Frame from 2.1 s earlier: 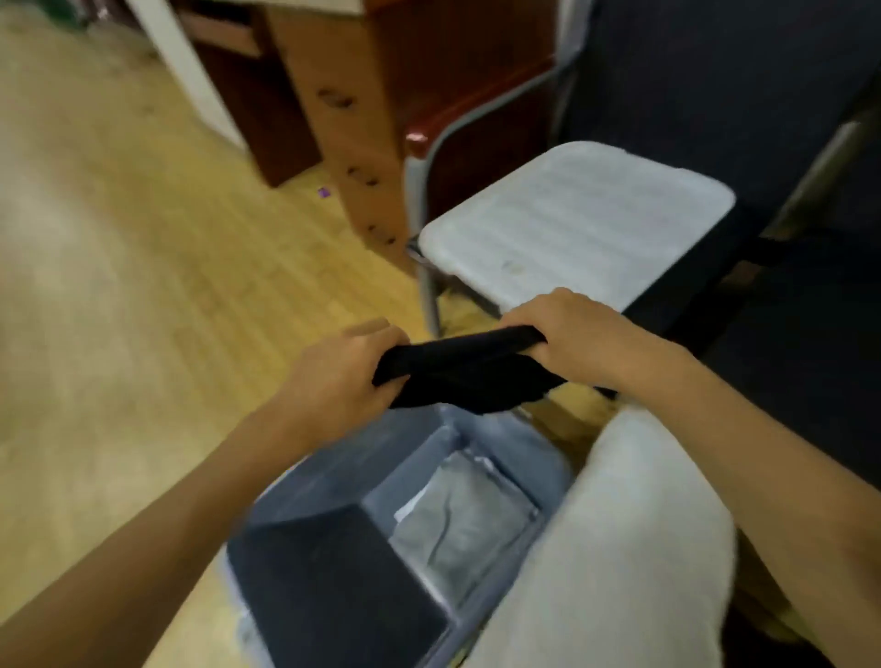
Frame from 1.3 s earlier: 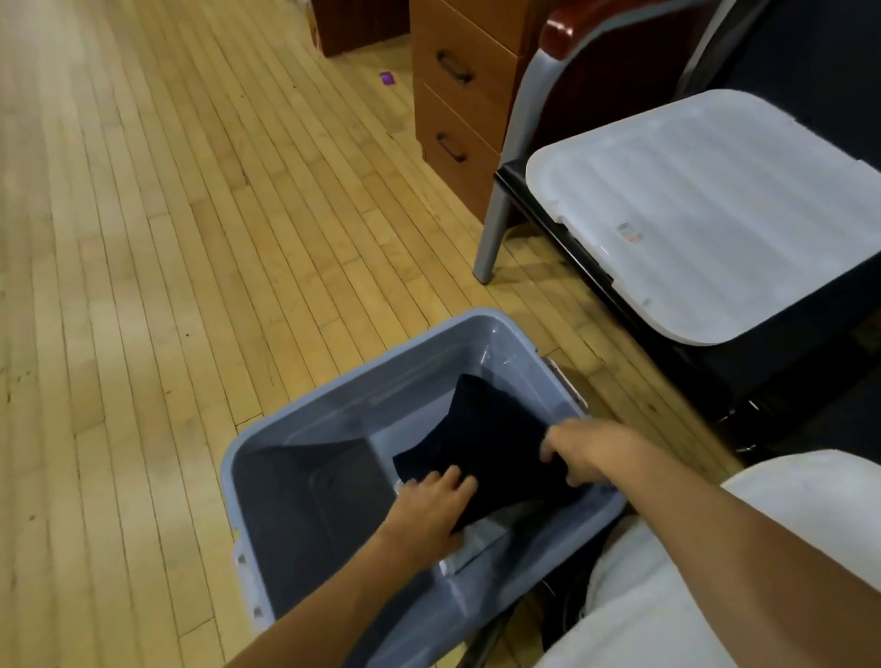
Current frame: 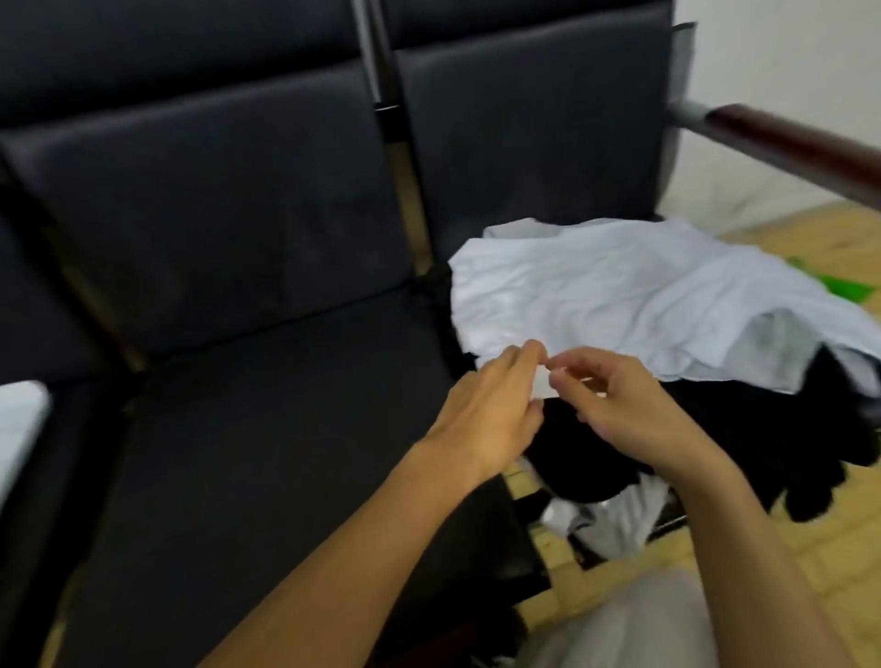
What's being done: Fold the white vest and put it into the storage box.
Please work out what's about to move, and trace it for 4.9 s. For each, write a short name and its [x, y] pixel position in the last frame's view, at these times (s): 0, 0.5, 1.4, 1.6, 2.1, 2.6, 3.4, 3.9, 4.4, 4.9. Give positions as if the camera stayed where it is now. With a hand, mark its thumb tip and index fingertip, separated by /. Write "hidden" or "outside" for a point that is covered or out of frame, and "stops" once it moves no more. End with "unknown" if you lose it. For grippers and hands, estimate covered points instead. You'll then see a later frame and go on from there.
white vest: [633, 296] [633, 296] [460, 367] [246, 492] [51, 393] [164, 398] [319, 480] [372, 434] [384, 421] [415, 419]
left hand: [540, 399]/[548, 359] [558, 345]/[563, 362] [322, 291]/[302, 304] [5, 564]/outside outside outside [390, 390]/[391, 382] [477, 298]/[469, 310] [478, 254]/[465, 233] [508, 242]/[512, 241]
right hand: [551, 373]/[541, 371] [645, 387]/[647, 375] [613, 368]/[595, 318] [498, 398]/[472, 423] [208, 38]/[201, 70] [370, 439]/[347, 452] [444, 401]/[457, 369] [443, 330]/[434, 345] [543, 321]/[534, 317] [606, 308]/[604, 330]

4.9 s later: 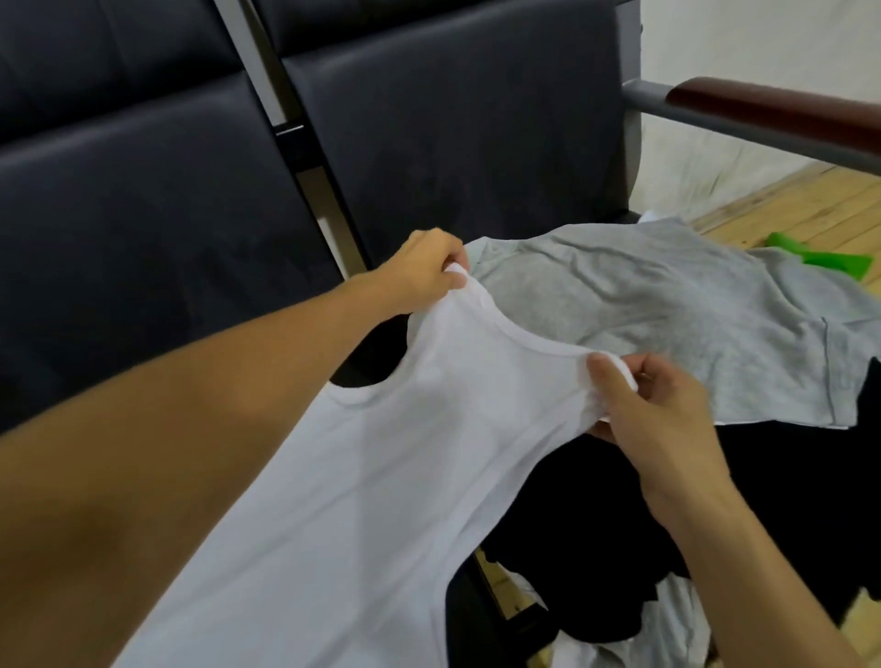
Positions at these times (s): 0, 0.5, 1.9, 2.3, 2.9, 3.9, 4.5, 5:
white vest: [365, 523] [174, 625] hidden hidden outside outside [280, 657] [259, 616]
left hand: [457, 275]/[462, 272] [209, 410]/[224, 410] unknown
right hand: [590, 356]/[591, 383] [194, 606]/[223, 601] unknown

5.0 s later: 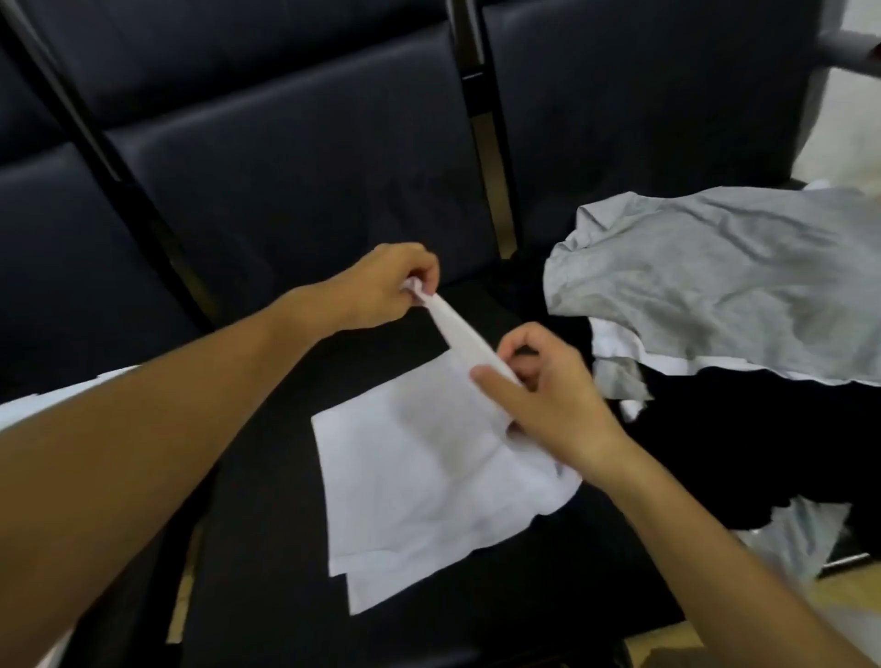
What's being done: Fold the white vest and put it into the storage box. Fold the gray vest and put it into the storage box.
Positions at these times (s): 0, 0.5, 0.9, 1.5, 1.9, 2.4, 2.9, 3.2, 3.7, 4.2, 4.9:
white vest: [440, 455] [416, 489] [412, 493] outside outside outside outside hidden hidden hidden hidden
gray vest: [730, 282] [730, 282] [730, 282] [730, 282] [730, 282] [730, 282] [730, 282] [730, 282] [730, 282] [730, 282] [718, 365]
left hand: [418, 296]/[432, 297] [394, 416]/[432, 369] [349, 427]/[365, 425] unknown
right hand: [471, 367]/[495, 363] [459, 480]/[486, 420] [418, 464]/[423, 457] outside outside outside outside [435, 456]/[425, 467] [764, 430]/[744, 409] [779, 409]/[759, 403] [811, 418]/[752, 371]

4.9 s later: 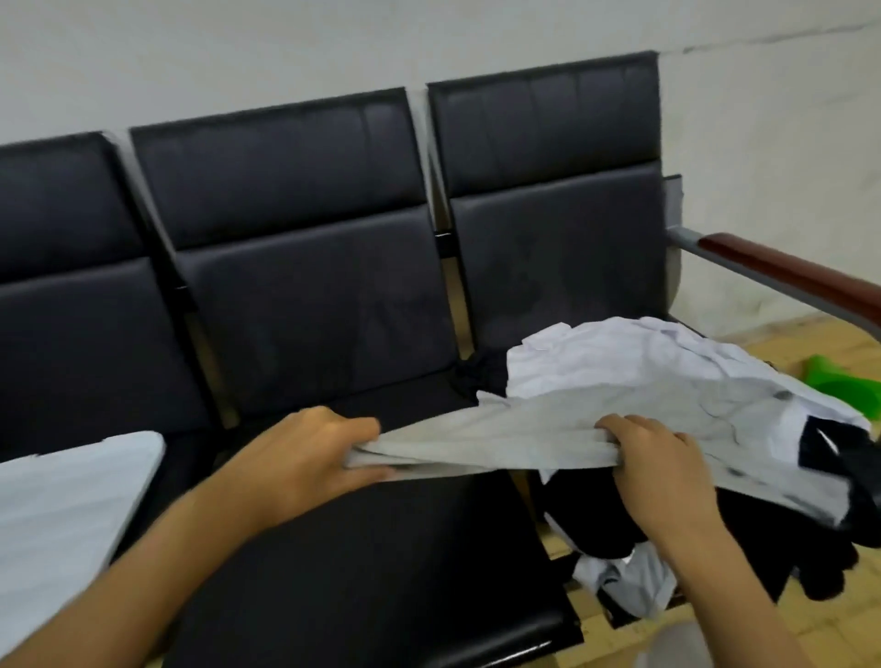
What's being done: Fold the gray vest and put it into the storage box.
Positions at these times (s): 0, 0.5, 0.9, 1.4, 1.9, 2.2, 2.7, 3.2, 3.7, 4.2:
gray vest: [578, 430] [353, 490] [302, 329] [363, 570] [363, 570] [398, 550] [424, 520] [412, 502] [439, 522] [445, 500]
left hand: [391, 470]/[356, 463] [19, 413]/[17, 423] outside outside [455, 447]/[449, 427] [460, 410]/[456, 412] [507, 368]/[502, 355] [512, 337]/[504, 339] [523, 378]/[501, 385] [531, 347]/[536, 337]
right hand: [630, 463]/[600, 435] [442, 302]/[424, 313] [426, 287]/[393, 270] [424, 578]/[453, 589] [476, 474]/[492, 433] [499, 473]/[524, 469] [564, 443]/[587, 449] [603, 408]/[608, 395] [609, 449]/[611, 441] [612, 427]/[612, 409]

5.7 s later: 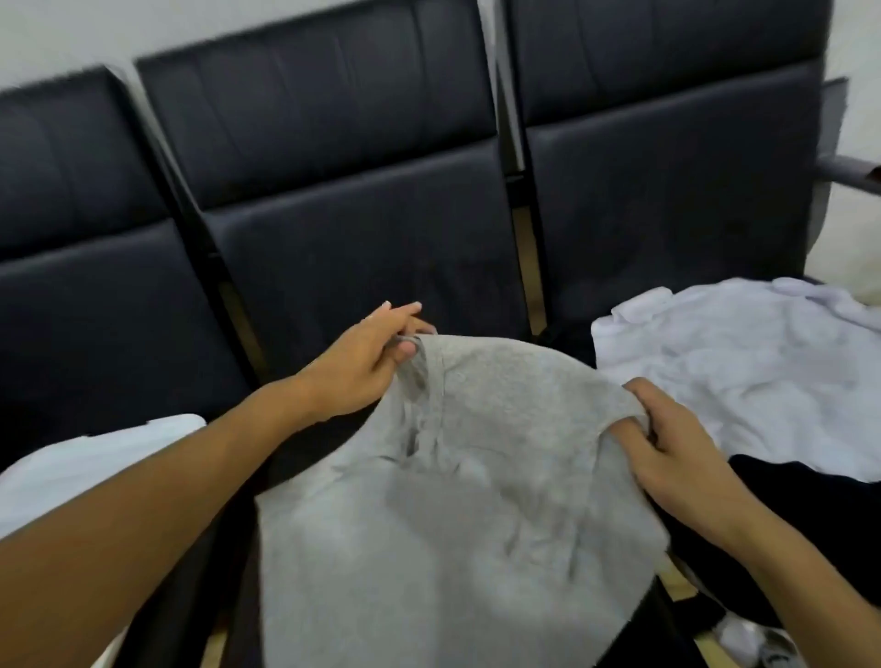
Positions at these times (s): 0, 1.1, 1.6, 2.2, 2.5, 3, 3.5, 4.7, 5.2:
gray vest: [461, 510] hidden hidden hidden hidden outside [436, 555] [422, 649] [435, 649]

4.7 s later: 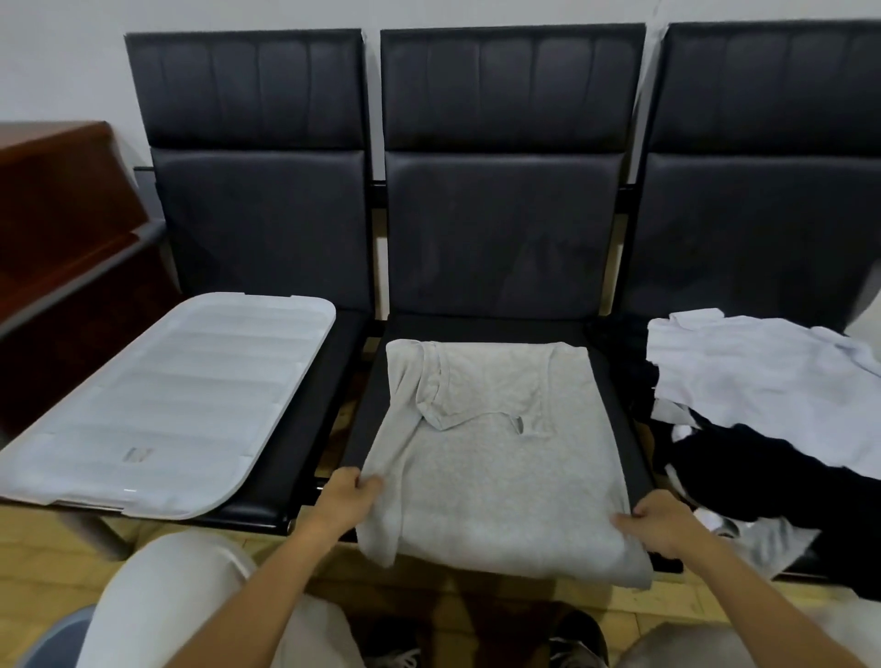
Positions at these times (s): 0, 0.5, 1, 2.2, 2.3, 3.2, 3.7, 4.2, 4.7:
gray vest: [496, 461] [503, 465] [498, 449] [487, 429] [493, 431] [558, 437] [485, 429] [477, 456] [68, 556]
left hand: [381, 481]/[374, 497] [367, 491]/[357, 501] [437, 376]/[399, 348] [402, 499]/[404, 470] [425, 461]/[413, 459] [595, 358]/[603, 358] [406, 368]/[428, 367] [478, 400]/[487, 397] [19, 604]/[26, 569]
right hand: [619, 523]/[652, 532] [637, 508]/[653, 519] [558, 383]/[580, 367] [572, 490]/[578, 477] [570, 452]/[590, 453] [644, 422]/[664, 420] [476, 424]/[477, 432] [493, 447]/[504, 432] [191, 481]/[181, 497]

